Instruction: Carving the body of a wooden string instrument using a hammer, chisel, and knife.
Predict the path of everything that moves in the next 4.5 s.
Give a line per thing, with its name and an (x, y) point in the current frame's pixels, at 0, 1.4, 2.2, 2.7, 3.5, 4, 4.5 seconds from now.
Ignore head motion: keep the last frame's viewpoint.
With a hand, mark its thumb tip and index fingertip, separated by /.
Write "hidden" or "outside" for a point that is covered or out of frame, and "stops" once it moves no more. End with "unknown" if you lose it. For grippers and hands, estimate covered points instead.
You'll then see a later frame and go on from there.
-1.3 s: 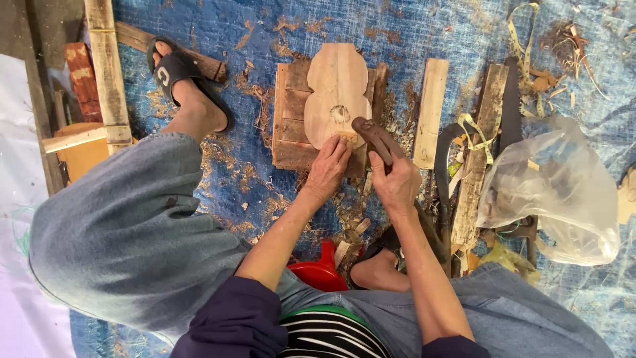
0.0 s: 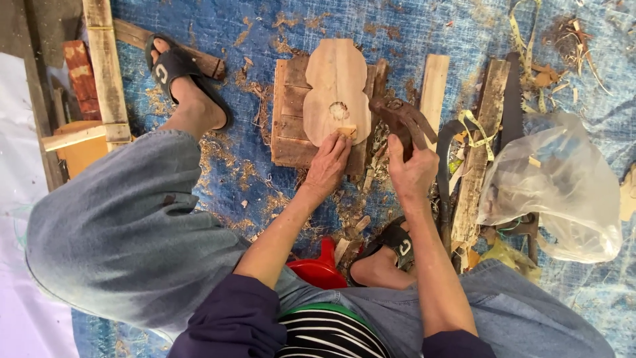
claw hammer with wooden handle: (409, 139) (463, 142) (396, 156) (395, 156) (389, 157) (389, 152) (389, 151)
left hand: (344, 152)/(350, 138) (341, 153)/(348, 138) (350, 143)/(351, 128) (347, 140)/(351, 135) (347, 140)/(348, 131) (351, 138)/(346, 135) (348, 140)/(347, 115)
right hand: (389, 129)/(398, 159) (380, 104)/(384, 120) (384, 139)/(381, 151) (381, 143)/(383, 157) stops

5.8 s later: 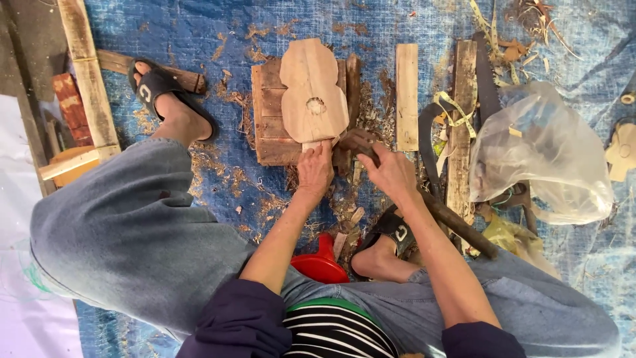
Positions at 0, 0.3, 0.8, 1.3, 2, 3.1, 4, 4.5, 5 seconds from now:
claw hammer with wooden handle: (412, 191) (409, 193) (415, 156) (405, 191) (414, 177) stops
small rectangular wood piece: (328, 144) (328, 146) (352, 144) (365, 129) (387, 135) (400, 172) (419, 209) (421, 214) (421, 217)
left hand: (328, 152)/(327, 148) (329, 153)/(329, 152) (351, 146)/(357, 150) (364, 132)/(369, 132) (386, 141)/(389, 129) (397, 168)/(385, 174) (422, 214)/(399, 209) (424, 217)/(399, 213) (426, 218)/(406, 214)
right hand: (361, 153)/(372, 160) (359, 159)/(369, 160) (397, 142)/(405, 152) (381, 169)/(389, 165) (404, 132)/(392, 145) (400, 185)/(391, 191) (419, 219)/(394, 226) (418, 224)/(389, 233) (404, 224)/(396, 233)

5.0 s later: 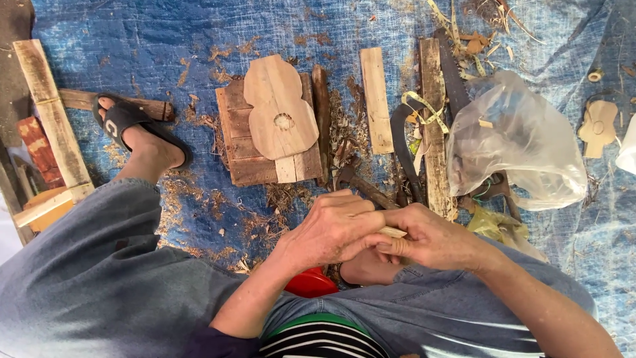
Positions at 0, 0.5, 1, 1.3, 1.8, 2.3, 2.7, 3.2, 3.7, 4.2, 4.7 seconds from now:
claw hammer with wooden handle: (376, 197) (376, 197) (376, 197) (376, 197) (376, 197) (376, 197) (379, 193) (371, 178) (311, 148) (335, 160) (358, 159)
small rectangular wood piece: (391, 233) (360, 176) (306, 135) (299, 136) stops
left hand: (391, 237)/(375, 232) (347, 165)/(351, 180) (290, 134)/(290, 133) (287, 140)/(285, 141) (289, 139)/(286, 144) (302, 143)/(301, 135) (299, 143)/(302, 139) (303, 142)/(299, 137) (302, 139)/(297, 136) (302, 141)/(292, 135) (301, 142)/(299, 130)
right hand: (376, 241)/(371, 249) (383, 168)/(361, 175) (318, 132)/(317, 137) (309, 134)/(312, 130) (305, 135)/(310, 133) (305, 137)/(310, 134) (362, 188)/(374, 178) (361, 161)/(365, 162) (292, 131)/(304, 131) (293, 139)/(301, 130) (345, 147)/(352, 138)

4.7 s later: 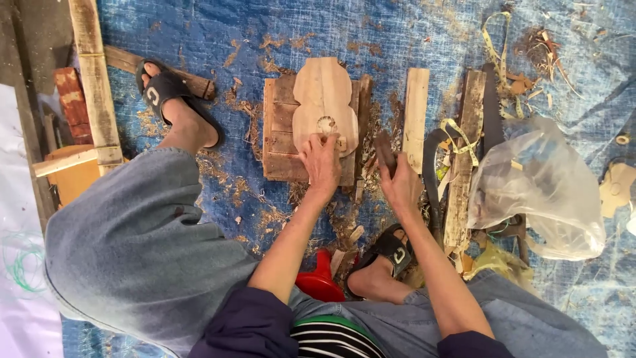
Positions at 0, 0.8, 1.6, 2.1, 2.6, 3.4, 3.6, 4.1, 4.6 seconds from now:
claw hammer with wooden handle: (396, 179) (402, 232) (402, 232) (395, 229) (409, 209) (407, 234) (405, 232) (401, 228) (404, 225)
small rectangular wood piece: (339, 144) (383, 163) (391, 169) (327, 155) (330, 150) (364, 172) stops
left hand: (337, 149)/(339, 137) (385, 170)/(388, 154) (388, 167)/(401, 158) (319, 137)/(321, 129) (325, 149)/(328, 146) (353, 199)/(355, 187) stops
right hand: (382, 163)/(390, 156) (390, 164)/(387, 176) (395, 172)/(386, 183) (376, 220)/(386, 212) (394, 185)/(402, 191) (392, 214)/(400, 219) (391, 211)/(398, 216) (387, 212)/(393, 212) (392, 210)/(398, 210)

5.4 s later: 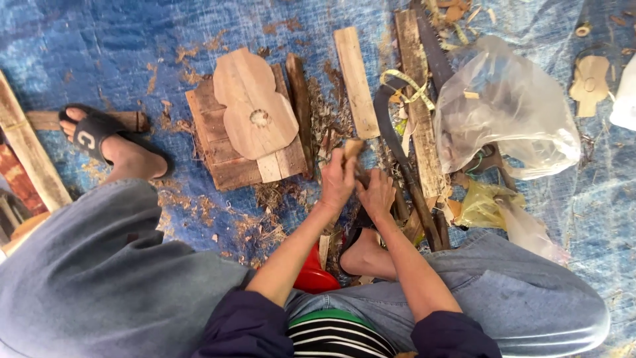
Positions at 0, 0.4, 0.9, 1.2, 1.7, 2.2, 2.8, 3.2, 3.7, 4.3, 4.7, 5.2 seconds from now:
claw hammer with wooden handle: (376, 197) (395, 230) (395, 230) (395, 230) (395, 230) (395, 230) (395, 230) (390, 205) (385, 198) (378, 194) (376, 191) (373, 191)
small rectangular wood piece: (352, 150) (362, 148) (382, 156) (381, 154) (378, 159) (377, 165) (353, 163) (345, 148) (332, 158) (337, 163) (340, 169) (339, 169)
left hand: (356, 157)/(353, 157) (364, 158)/(361, 152) (374, 164)/(378, 151) (372, 166)/(375, 153) (374, 169)/(381, 158) (369, 167)/(373, 157) (349, 153)/(347, 169) (343, 157)/(339, 150) (326, 160)/(329, 153) (344, 162)/(337, 159) (343, 168)/(342, 171) (342, 171)/(343, 172)
right hand: (358, 179)/(369, 175) (368, 155)/(377, 148) (399, 156)/(396, 155) (394, 159)/(411, 152) (398, 158)/(402, 154) (406, 157)/(399, 151) (509, 241)/(517, 217) (378, 197)/(389, 182) (374, 205)/(380, 209) (363, 195)/(372, 185) (361, 193)/(370, 185) (362, 188)/(370, 183)

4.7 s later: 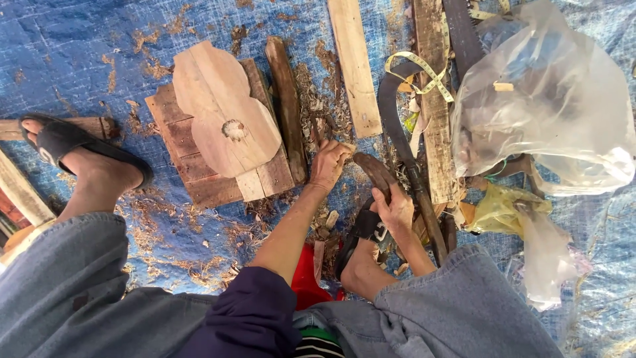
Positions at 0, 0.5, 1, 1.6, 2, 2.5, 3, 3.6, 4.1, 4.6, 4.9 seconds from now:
claw hammer with wooden handle: (388, 191) (384, 189) (381, 189) (381, 192) (384, 194) (382, 198) (379, 186) (397, 205) (395, 223) (376, 253) outside
small rectangular wood piece: (347, 150) (346, 150) (345, 150) (349, 152) (349, 150) (347, 150) (347, 148) (349, 147) (370, 185) (329, 263) (283, 300)
left hand: (351, 149)/(350, 152) (350, 152)/(350, 153) (351, 153)/(348, 155) (350, 155)/(351, 154) (348, 156)/(347, 151) (336, 149)/(334, 142) (346, 156)/(350, 138) (355, 154)/(346, 137) (367, 193)/(373, 181) (320, 247)/(327, 264) (281, 285)/(275, 308)
right hand: (368, 192)/(381, 178) (370, 184)/(382, 175) (366, 184)/(379, 178) (365, 190)/(380, 177) (373, 191)/(385, 182) (367, 193)/(374, 186) (366, 181)/(380, 180) (380, 194)/(392, 198) (378, 193)/(394, 191) (368, 199)/(380, 185) (523, 145)/(542, 113)

